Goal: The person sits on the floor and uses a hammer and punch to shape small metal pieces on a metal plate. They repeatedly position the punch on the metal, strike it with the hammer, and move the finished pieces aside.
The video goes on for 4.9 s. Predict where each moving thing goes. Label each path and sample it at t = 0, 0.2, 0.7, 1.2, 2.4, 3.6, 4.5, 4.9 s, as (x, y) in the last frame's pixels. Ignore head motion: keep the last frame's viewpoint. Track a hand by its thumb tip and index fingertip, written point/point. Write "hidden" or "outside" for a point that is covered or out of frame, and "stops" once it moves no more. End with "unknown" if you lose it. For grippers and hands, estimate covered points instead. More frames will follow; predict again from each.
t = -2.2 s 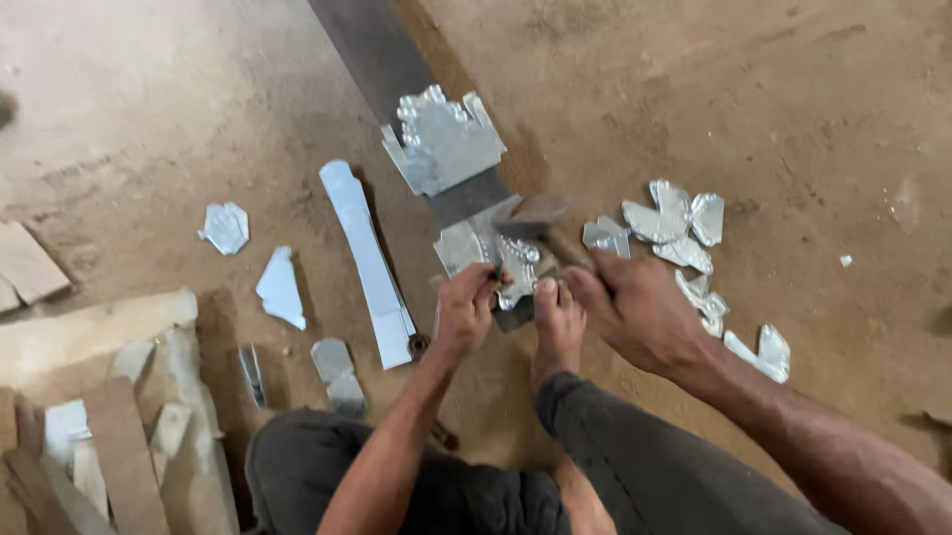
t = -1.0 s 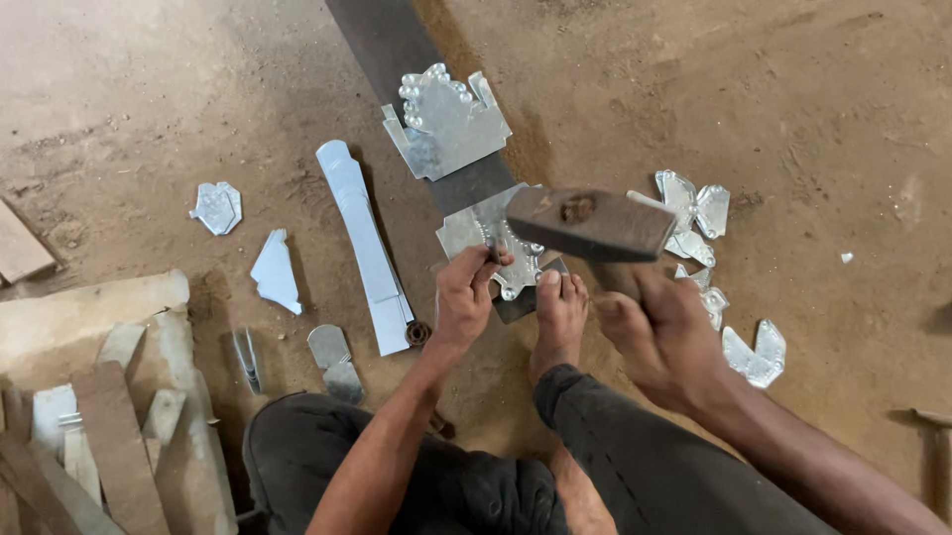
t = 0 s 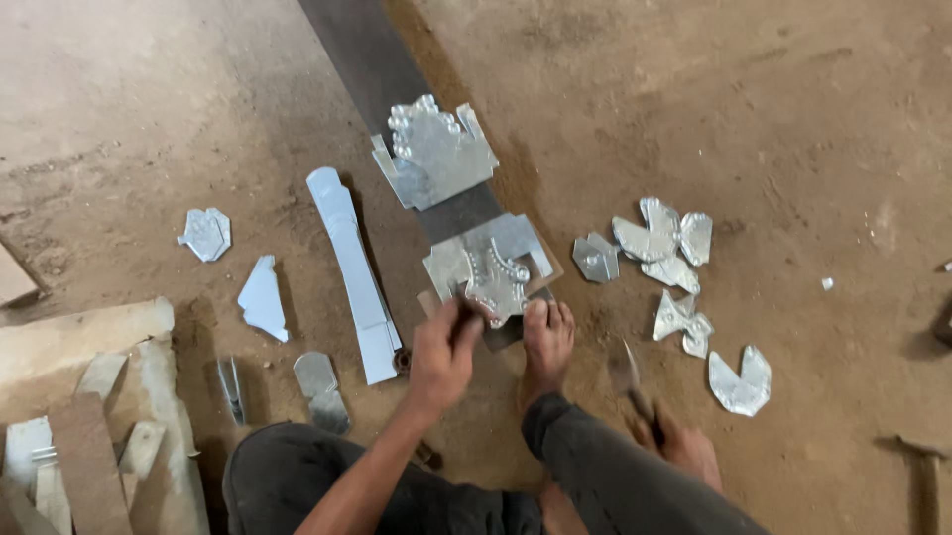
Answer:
steel hammer with wooden handle: (637, 392) (614, 406) stops
thin metal punch: (476, 309) (486, 413) (466, 438) stops
large wooden mallet: hidden hidden hidden hidden hidden outside (593, 231) (685, 280)
small mallet with reddish handle: hidden hidden hidden hidden hidden (362, 342) (354, 444) (377, 454)
left hand: (475, 326)/(485, 320) (476, 430)/(484, 412) (461, 339)/(466, 287) (245, 512)/(230, 506) outside outside/(136, 520) (374, 450)/(338, 420) (221, 342)/(207, 328)
right hand: (550, 326)/(555, 318) (532, 317)/(536, 312) (528, 308)/(533, 314) (529, 298)/(539, 290) (525, 290)/(547, 258) (423, 353)/(432, 343) (605, 328)/(612, 297) (691, 361)/(710, 325)

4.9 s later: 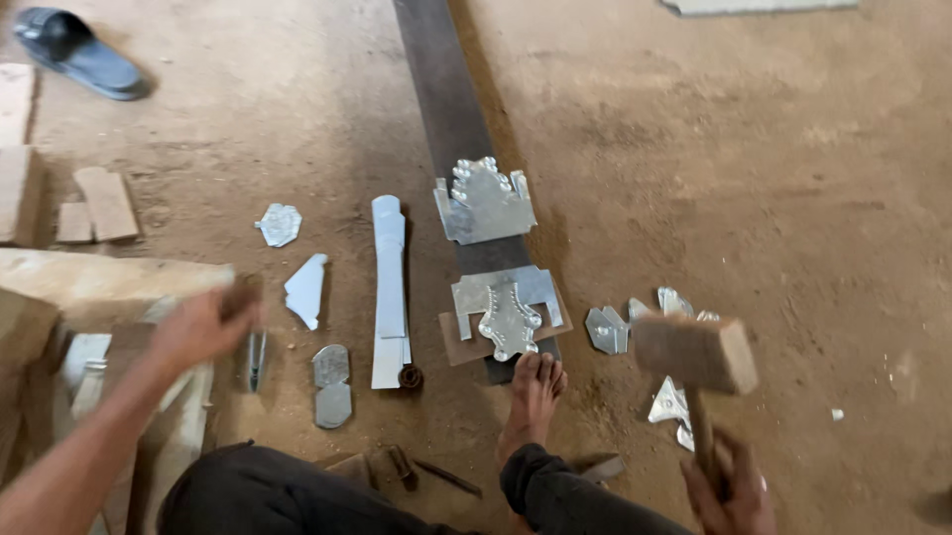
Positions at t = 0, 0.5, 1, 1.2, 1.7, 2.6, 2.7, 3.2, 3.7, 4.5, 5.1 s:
embossed crown-shaped metal piece: (506, 308) (506, 308) (506, 305) (508, 302) (479, 277) (477, 269) (475, 261) (476, 243) (466, 261) (468, 257) (381, 266)
stack of crown-shaped metal sheets: (483, 204) (473, 189) (454, 165) stops
large wooden mallet: (695, 374) (534, 167) (582, 253) (585, 262) (542, 201) (503, 254) (521, 251) (564, 257) (494, 224) (481, 225) (623, 392)
left hand: (260, 321)/(252, 307) (461, 194)/(446, 193) (460, 380)/(486, 345) (469, 355)/(483, 340) (439, 250)/(446, 264) (472, 284)/(461, 278) (462, 271)/(454, 259) (483, 257)/(476, 214) (460, 274)/(451, 269) (461, 272)/(450, 264) (371, 283)/(361, 270)
right hand: (689, 457)/(713, 425) (545, 239)/(552, 210) (620, 342)/(592, 341) (622, 345)/(587, 344) (579, 290)/(580, 276) (549, 339)/(558, 314) (563, 348)/(569, 323) (590, 353)/(601, 331) (529, 312)/(538, 285) (532, 298)/(540, 282) (628, 451)/(634, 447)

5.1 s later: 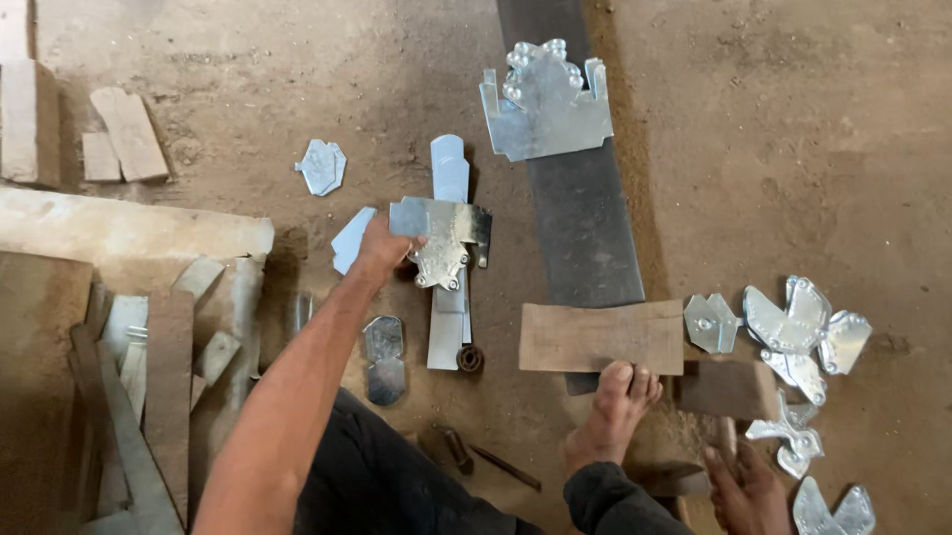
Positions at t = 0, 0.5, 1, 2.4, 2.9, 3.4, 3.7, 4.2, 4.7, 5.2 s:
steel hammer with wooden handle: (674, 487) (674, 487) (674, 487) (674, 487) (674, 487) (724, 502) (653, 368) (692, 412) (628, 310) (693, 299)
thin metal punch: (506, 467) (506, 467) (506, 467) (506, 467) (524, 390) (550, 282) (550, 280) (565, 296) (578, 294) (583, 298)
embossed crown-shaped metal piece: (546, 111) (544, 111) (527, 161) (600, 334) (612, 338) stops
large wooden mallet: (726, 406) (685, 409) (704, 426) stops
flat wooden board: (601, 337) (601, 337) (601, 337) (607, 360) (614, 356) (614, 356) (614, 356) hidden hidden hidden
left hand: (425, 236)/(413, 219) (504, 137)/(497, 147) (492, 205)/(480, 186) (566, 395)/(553, 321) (514, 475)/(527, 455) (561, 306)/(570, 284) (562, 296)/(567, 282) (568, 310)/(580, 294) (573, 299)/(579, 288) (578, 303)/(585, 292)
right hand: (710, 455)/(716, 448) (687, 459)/(696, 448) (709, 357)/(721, 340) (644, 328)/(653, 305) (609, 380)/(600, 384) (707, 521)/(711, 514) (674, 437)/(687, 433) (668, 439)/(681, 428) (658, 365)/(685, 377) (689, 346)/(699, 348)

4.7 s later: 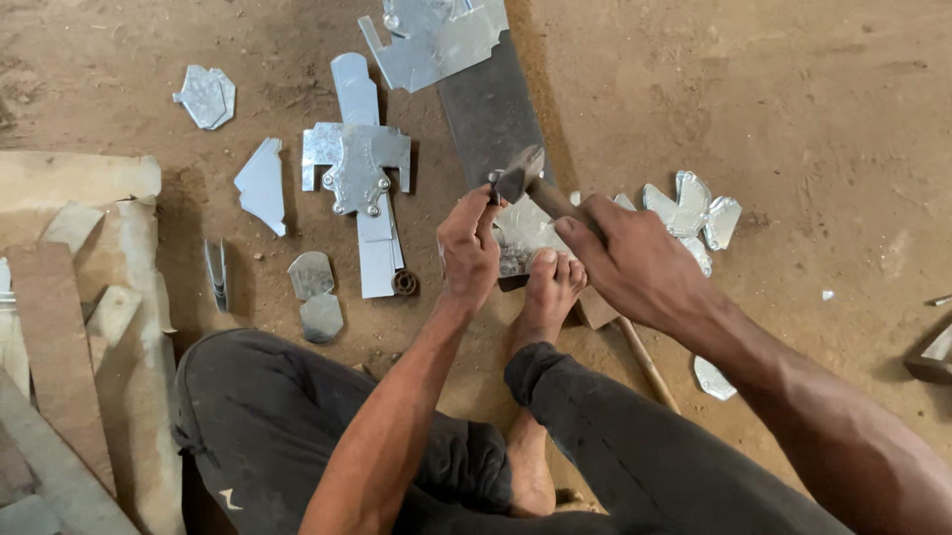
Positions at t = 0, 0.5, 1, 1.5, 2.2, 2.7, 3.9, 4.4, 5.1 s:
steel hammer with wooden handle: (540, 190) (589, 147) (554, 158) (582, 149) (598, 168) (598, 185) (577, 216) (568, 215) (634, 310)
thin metal punch: (495, 193) (500, 197) (506, 192) (507, 195) (512, 203) (516, 208) (516, 230) (519, 233) (408, 170)
left hand: (492, 201)/(496, 190) (497, 204)/(502, 192) (500, 204)/(505, 193) (502, 207)/(511, 198) (508, 211)/(515, 209) (505, 219)/(515, 218) (500, 230)/(515, 224) (497, 234)/(517, 223) (444, 190)/(438, 171)
right hand: (571, 235)/(595, 247) (590, 189)/(600, 200) (579, 202)/(605, 217) (593, 190)/(617, 205) (590, 213)/(611, 212) (594, 233)/(612, 243) (595, 256)/(616, 254) (599, 255)/(618, 260) (632, 337)/(644, 332)

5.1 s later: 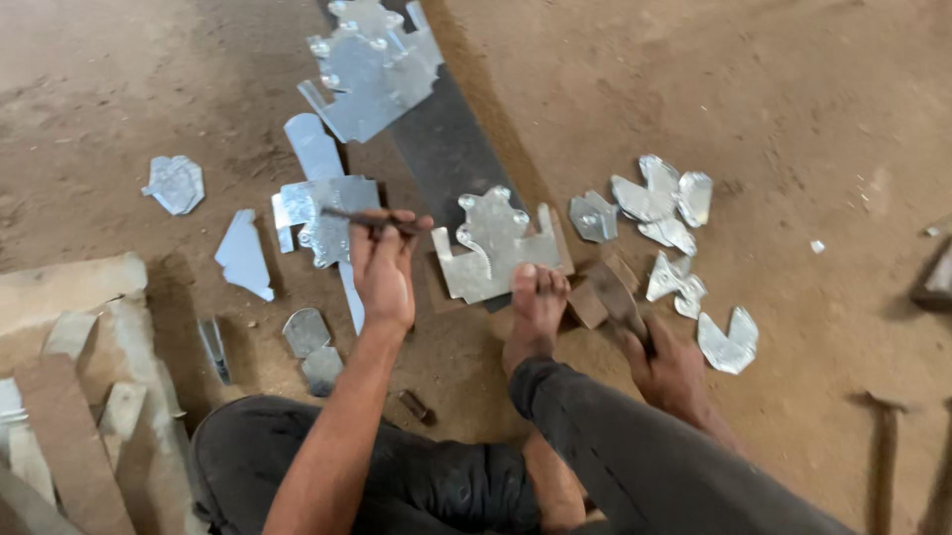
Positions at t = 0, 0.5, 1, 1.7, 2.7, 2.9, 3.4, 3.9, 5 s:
steel hammer with wooden handle: (620, 305) (600, 326) (600, 326) (597, 253) (589, 189) (557, 182) (581, 211) (584, 195) (590, 327)
thin metal punch: (369, 220) (446, 254) (385, 217) (471, 208) (482, 215) (484, 216) (492, 226) (497, 232) (449, 282)
left hand: (410, 229)/(401, 213) (467, 290)/(451, 238) (437, 235)/(417, 214) (464, 218)/(470, 207) (474, 224)/(483, 209) (480, 228)/(489, 215) (481, 236)/(494, 223) (476, 246)/(500, 231) (474, 313)/(443, 258)
right hand: (624, 332)/(635, 324) (549, 229)/(550, 198) (607, 278)/(617, 262) (665, 327)/(662, 328) (613, 272)/(611, 277) (620, 277)/(627, 296) (612, 286)/(626, 303) (632, 288)/(632, 311) (524, 228)/(526, 213)

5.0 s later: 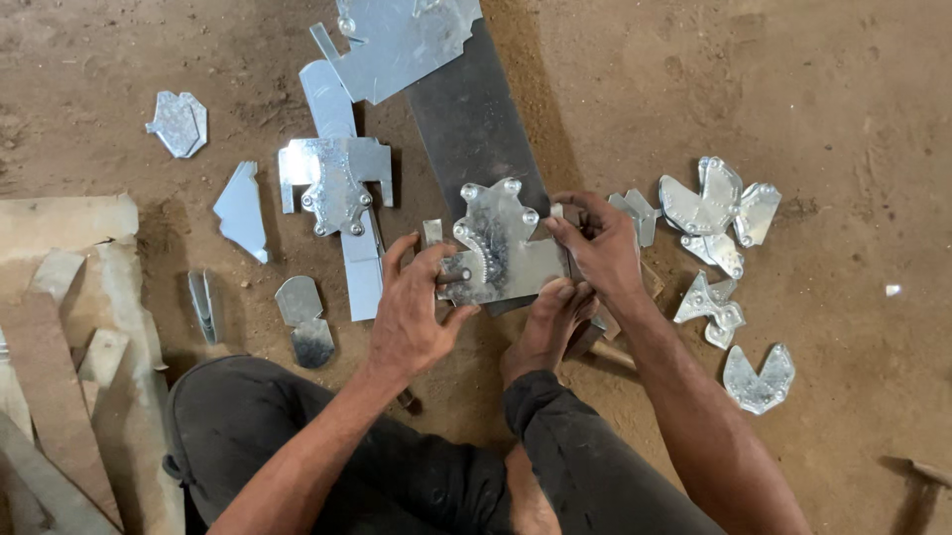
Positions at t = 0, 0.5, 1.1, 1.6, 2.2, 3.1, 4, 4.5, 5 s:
steel hammer with wooden handle: (602, 346) (602, 346) (756, 293) (746, 279) (675, 250) (626, 262) (631, 301) (621, 301) (619, 307)
thin metal punch: (452, 275) (486, 161) (551, 222) (552, 222) (549, 233) (539, 243) (538, 266) stops
left hand: (476, 311)/(448, 248) (484, 183)/(499, 169) (510, 230)/(552, 212) (513, 229)/(547, 209) (503, 239)/(547, 222) (504, 251)/(544, 234) (505, 264)/(549, 251) (506, 266)/(548, 258) (515, 262)/(547, 255)
right hand: (550, 223)/(555, 205) (628, 383)/(642, 371) (663, 329)/(665, 351) (657, 330)/(661, 345) (674, 331)/(673, 348) (650, 334)/(663, 359) (655, 359)/(644, 341) (649, 369)/(664, 385) (632, 362)/(632, 367)

